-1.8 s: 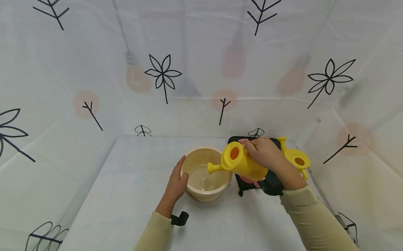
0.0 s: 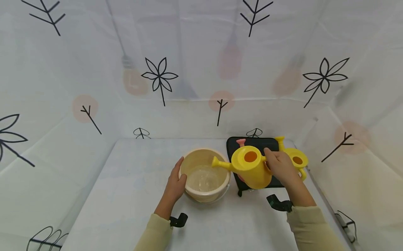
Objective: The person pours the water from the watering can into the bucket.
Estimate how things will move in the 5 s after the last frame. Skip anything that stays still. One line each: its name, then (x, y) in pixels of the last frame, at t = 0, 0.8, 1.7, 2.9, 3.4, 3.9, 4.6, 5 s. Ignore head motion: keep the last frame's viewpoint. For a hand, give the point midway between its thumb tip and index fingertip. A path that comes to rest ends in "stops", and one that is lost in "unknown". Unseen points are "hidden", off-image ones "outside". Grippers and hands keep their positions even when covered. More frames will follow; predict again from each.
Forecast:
yellow watering can: (252, 167) (254, 169) (272, 158) (286, 155) (285, 153) (283, 146) (275, 142) (271, 144)
right hand: (274, 158) (278, 161) (302, 156) (313, 158) (311, 159) (307, 153) (297, 150) (291, 152)

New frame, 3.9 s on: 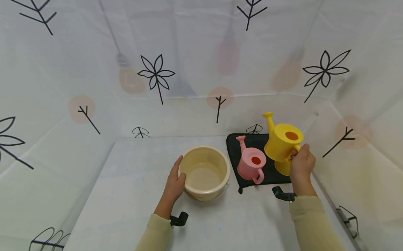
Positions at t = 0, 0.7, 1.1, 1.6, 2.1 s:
yellow watering can: (283, 143) (276, 139) (271, 141) (269, 145) (267, 148)
right hand: (307, 149) (297, 147) (292, 148) (287, 152) (284, 152)

